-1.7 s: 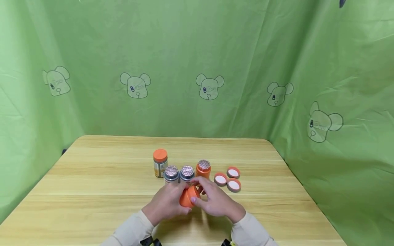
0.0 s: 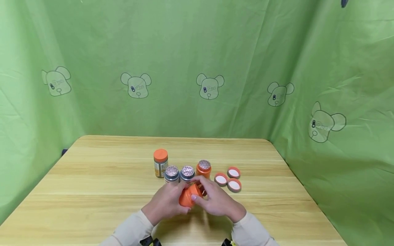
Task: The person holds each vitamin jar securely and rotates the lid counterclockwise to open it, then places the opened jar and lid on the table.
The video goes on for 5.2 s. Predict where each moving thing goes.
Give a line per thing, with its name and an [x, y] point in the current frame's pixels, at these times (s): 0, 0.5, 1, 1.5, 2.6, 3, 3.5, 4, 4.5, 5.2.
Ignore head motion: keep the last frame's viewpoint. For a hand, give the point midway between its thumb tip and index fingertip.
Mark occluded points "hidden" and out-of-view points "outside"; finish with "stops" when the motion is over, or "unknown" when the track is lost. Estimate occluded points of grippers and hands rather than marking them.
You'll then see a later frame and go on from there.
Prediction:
orange vitamin jar: [185, 200] [180, 198] [166, 194] [156, 188] [155, 183] stops
orange jar lid: [196, 193] [206, 188] [230, 178] [242, 175] [247, 180] stops
grey labelled vitamin jar: [161, 167] [161, 167] [161, 167] [161, 167] [161, 167] [161, 167] [161, 167] [161, 164] [151, 163] [139, 174]
orange jar lid: [161, 154] [161, 154] [161, 154] [161, 154] [161, 154] [161, 154] [161, 154] [161, 155] [152, 154] [143, 159]
left hand: [200, 196] [194, 195] [181, 189] [170, 184] [168, 171] [161, 158] [165, 160] [169, 162] [161, 161] [153, 168]
right hand: [200, 186] [211, 184] [237, 178] [252, 177] [255, 184] [255, 182] [244, 177] [231, 180] [230, 182] [224, 184]

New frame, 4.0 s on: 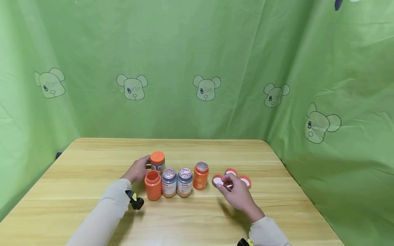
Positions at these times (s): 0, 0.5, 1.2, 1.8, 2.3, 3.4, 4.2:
grey labelled vitamin jar: [158, 167] [147, 166] [135, 178] [168, 201] [182, 206] stops
orange jar lid: [158, 157] [149, 156] [140, 162] [178, 186] [194, 197] [194, 199] [194, 201]
left hand: [166, 164] [158, 163] [150, 171] [185, 196] [200, 203] [199, 205] [198, 207]
right hand: [229, 182] [228, 183] [222, 185] [210, 187] [201, 191] [199, 193] [199, 195]

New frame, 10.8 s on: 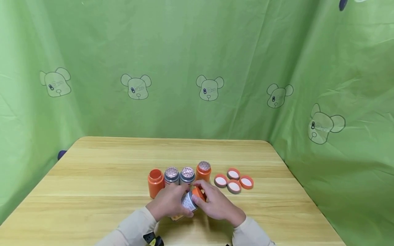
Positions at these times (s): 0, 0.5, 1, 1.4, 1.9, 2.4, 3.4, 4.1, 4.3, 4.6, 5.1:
orange jar lid: [198, 195] [198, 194] [198, 193] [198, 193] [199, 194] [199, 193] [199, 192] [201, 191] [202, 189] [207, 188] [215, 196]
left hand: [203, 202] [202, 201] [202, 200] [202, 200] [202, 200] [202, 200] [202, 199] [201, 200] [201, 199] [202, 197] [201, 192]
right hand: [201, 189] [201, 187] [201, 187] [201, 187] [201, 188] [201, 187] [200, 186] [204, 187] [205, 186] [211, 184] [222, 196]

